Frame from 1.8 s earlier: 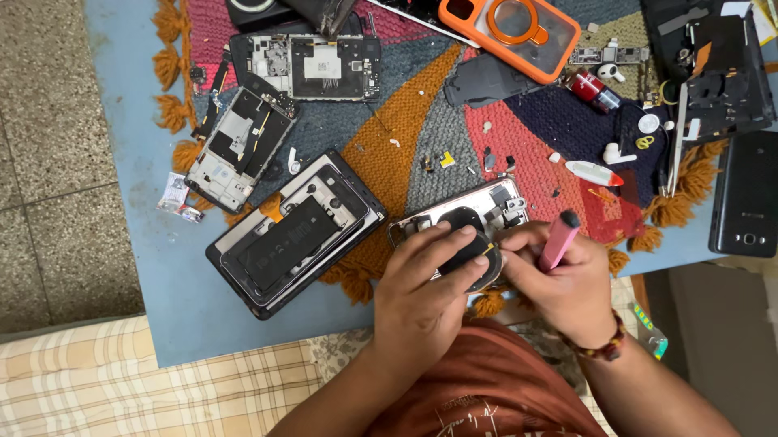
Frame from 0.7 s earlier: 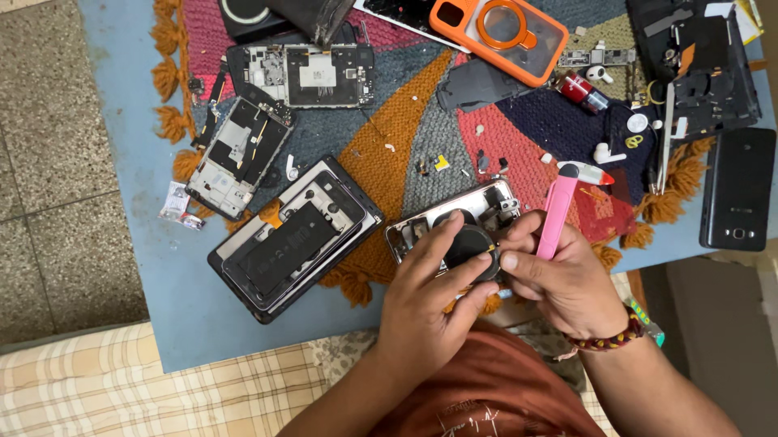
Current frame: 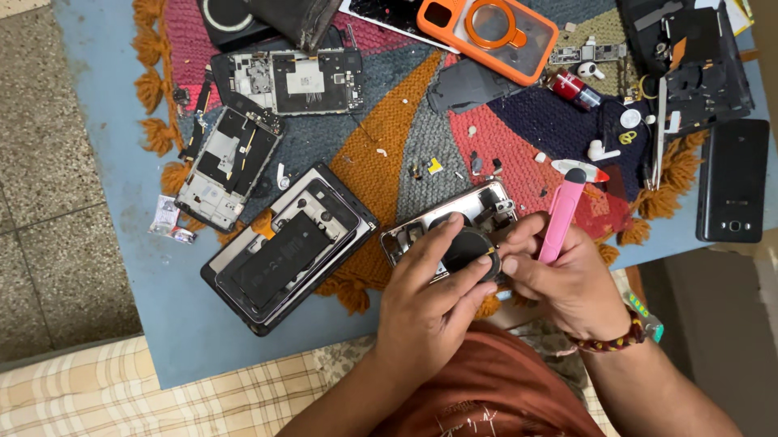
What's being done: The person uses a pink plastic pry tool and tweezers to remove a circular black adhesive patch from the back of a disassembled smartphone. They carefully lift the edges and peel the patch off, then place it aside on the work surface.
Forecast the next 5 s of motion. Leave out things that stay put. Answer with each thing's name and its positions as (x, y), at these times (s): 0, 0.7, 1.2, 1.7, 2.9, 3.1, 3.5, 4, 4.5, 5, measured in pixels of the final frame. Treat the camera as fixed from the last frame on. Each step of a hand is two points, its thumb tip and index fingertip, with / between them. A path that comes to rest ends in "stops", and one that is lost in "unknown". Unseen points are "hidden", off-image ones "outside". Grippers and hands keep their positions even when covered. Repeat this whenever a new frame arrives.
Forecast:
pink plastic utility knife: (562, 217) (549, 211) (545, 211) (538, 233) (491, 269) (490, 272) (489, 269) stops
left hand: (492, 291)/(488, 259) (487, 289)/(483, 260) (490, 293)/(485, 263) (477, 282)/(467, 249) (453, 265)/(457, 246) stops
right hand: (512, 261)/(516, 241) (510, 268)/(526, 241) (505, 264)/(524, 245) (487, 260)/(491, 243) (473, 263)/(474, 243) stops

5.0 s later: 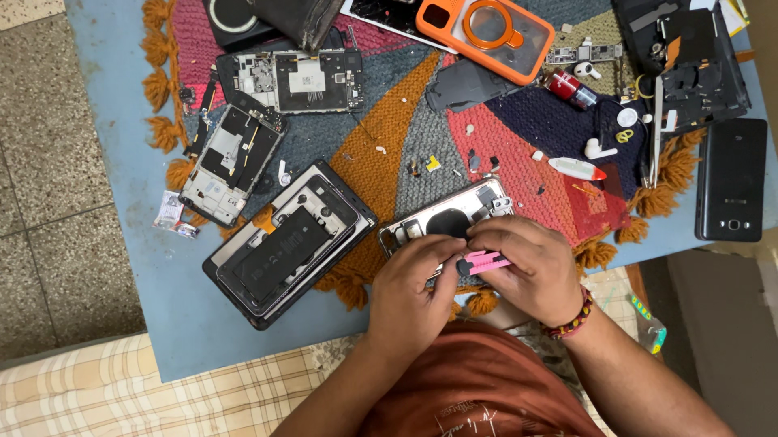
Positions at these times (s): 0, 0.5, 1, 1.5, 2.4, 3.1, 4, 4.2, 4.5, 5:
pink plastic utility knife: (483, 262) (481, 262) (491, 252) (511, 242) (524, 220) (521, 212) stops
left hand: (451, 262)/(458, 244) (453, 263)/(458, 244) (450, 257)/(452, 243) (447, 254)/(446, 242) (453, 253)/(444, 228) (487, 284)/(453, 214) (483, 282)/(460, 218) (480, 282)/(462, 218) (473, 268)/(454, 211) (454, 255)/(456, 237)
right hand: (468, 261)/(476, 241) (468, 261)/(476, 241) (477, 257)/(477, 233) (483, 244)/(488, 229) (494, 245)/(488, 250) (506, 247)/(491, 241) (504, 249)/(495, 245) (504, 247)/(494, 244) (497, 241)/(493, 244) (497, 234)/(484, 241)

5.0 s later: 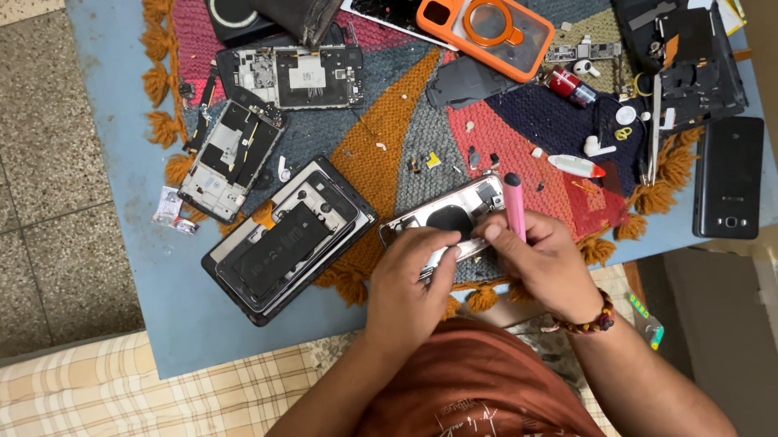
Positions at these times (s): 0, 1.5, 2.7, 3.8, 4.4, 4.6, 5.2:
pink plastic utility knife: (514, 209) (569, 253) (556, 253) (564, 254) (564, 256) (569, 258) (587, 250)
left hand: (453, 252)/(454, 234) (449, 248)/(458, 224) (450, 247)/(455, 223) (457, 249)/(459, 224) (457, 249)/(462, 219) (456, 248)/(463, 224) (448, 246)/(463, 226)
right hand: (495, 232)/(483, 238) (516, 262)/(537, 258) (510, 264)/(530, 258) (518, 261)/(533, 251) (519, 263)/(533, 253) (520, 264)/(536, 256) (529, 253)/(542, 245)

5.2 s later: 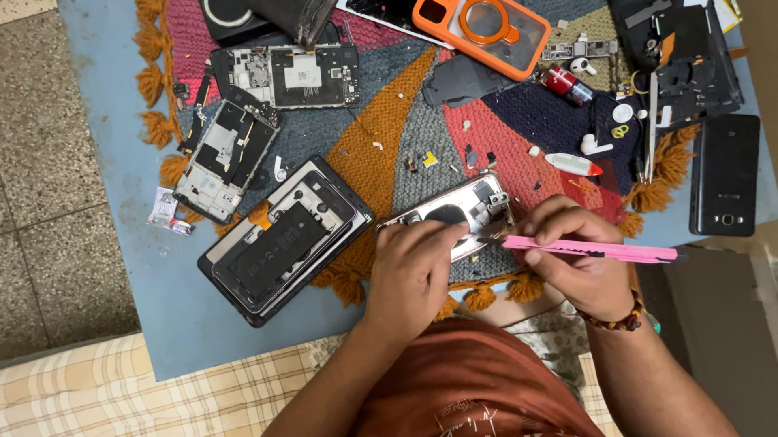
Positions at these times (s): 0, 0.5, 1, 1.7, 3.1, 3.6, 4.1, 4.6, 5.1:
pink plastic utility knife: (586, 249) (576, 249) (573, 249) (576, 257) (543, 283) (544, 291) (549, 296) (529, 300) (533, 296)
circular black adhesive patch: (447, 248) (444, 243) (444, 240) (458, 248) (459, 248) (461, 254) (462, 255) (470, 254) (475, 248)
left hand: (446, 246)/(462, 225) (445, 242)/(446, 227) (445, 242)/(445, 209) (454, 249)/(458, 223) (458, 252)/(455, 229) (466, 260)/(470, 244) (466, 260)/(470, 242) (467, 258)/(469, 243) (466, 264)/(478, 252)
right hand: (528, 252)/(540, 244) (513, 251)/(531, 244) (510, 247)/(523, 241) (515, 251)/(535, 243) (496, 245)/(494, 224) (490, 253)/(492, 242) (490, 256)/(493, 245) (480, 257)/(485, 242) (486, 257)/(498, 248)

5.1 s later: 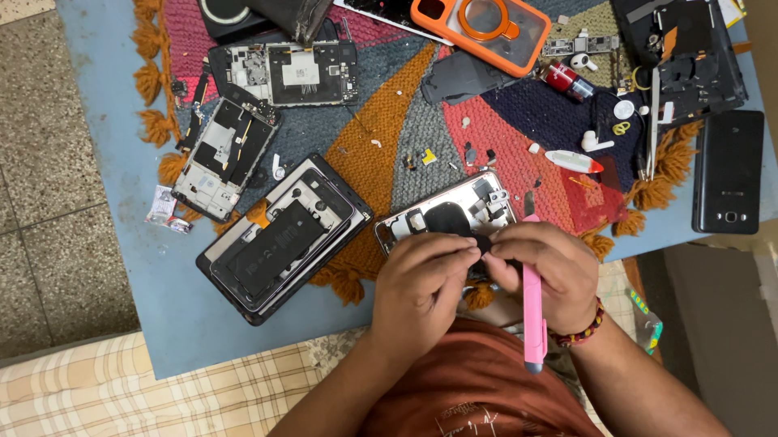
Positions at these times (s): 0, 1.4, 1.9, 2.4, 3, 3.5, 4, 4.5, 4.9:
pink plastic utility knife: (532, 296) (543, 297) (551, 270) (543, 265) (541, 267) (528, 281) (529, 300) (537, 304) (553, 297)
circular black adhesive patch: (474, 248) (472, 243) (487, 213) (482, 212) (478, 212) (461, 226) (457, 242) stops
left hand: (465, 264)/(476, 252) (465, 252)/(465, 220) (436, 255)/(427, 216) (433, 256)/(428, 217) (411, 245)/(417, 222) (410, 250)/(410, 221) (480, 285)/(454, 225) (472, 276)/(454, 226) (476, 277)/(454, 228)
right hand: (485, 257)/(498, 248) (489, 253)/(498, 242) (507, 223)/(518, 212) (505, 220)/(513, 209) (500, 221)/(508, 209) (485, 232)/(491, 222) (477, 248)/(480, 235) (478, 251)/(482, 239) (483, 259)/(486, 240)

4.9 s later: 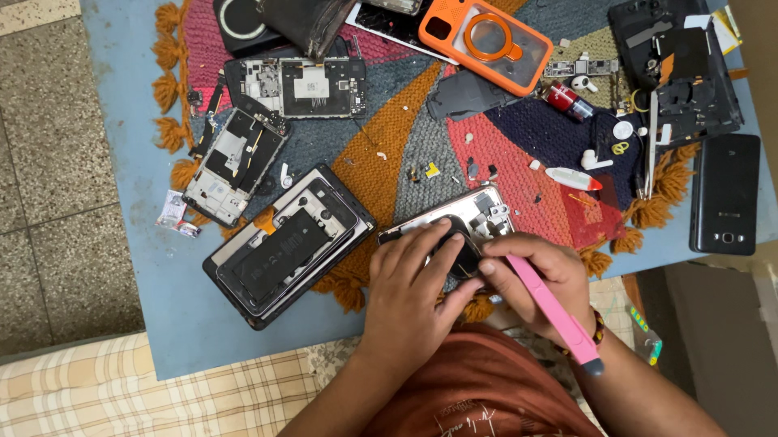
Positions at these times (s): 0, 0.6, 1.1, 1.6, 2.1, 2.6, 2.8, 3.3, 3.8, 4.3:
pink plastic utility knife: (552, 310) (568, 300) (573, 297) (559, 302) (574, 284) (633, 323) (608, 369) hidden hidden hidden
circular black adhesive patch: (459, 255) (463, 256) (462, 258) (462, 255) (466, 255) (457, 254) (457, 251) (453, 246) (449, 242) (448, 242)
left hand: (477, 288)/(456, 239) (479, 288)/(463, 246) (479, 290)/(464, 247) (475, 287)/(460, 242) (484, 290)/(455, 238) (479, 281)/(455, 240) (478, 280)/(455, 240) (471, 275)/(454, 237) (464, 270)/(451, 234) (463, 271)/(451, 232)
right hand: (484, 270)/(487, 251) (494, 268)/(495, 252) (495, 266)/(498, 254) (490, 273)/(491, 253) (497, 262)/(503, 243) (564, 317)/(533, 314) (564, 354)/(524, 333) (545, 214)/(554, 191) (547, 201)/(558, 178) (548, 197)/(559, 175)

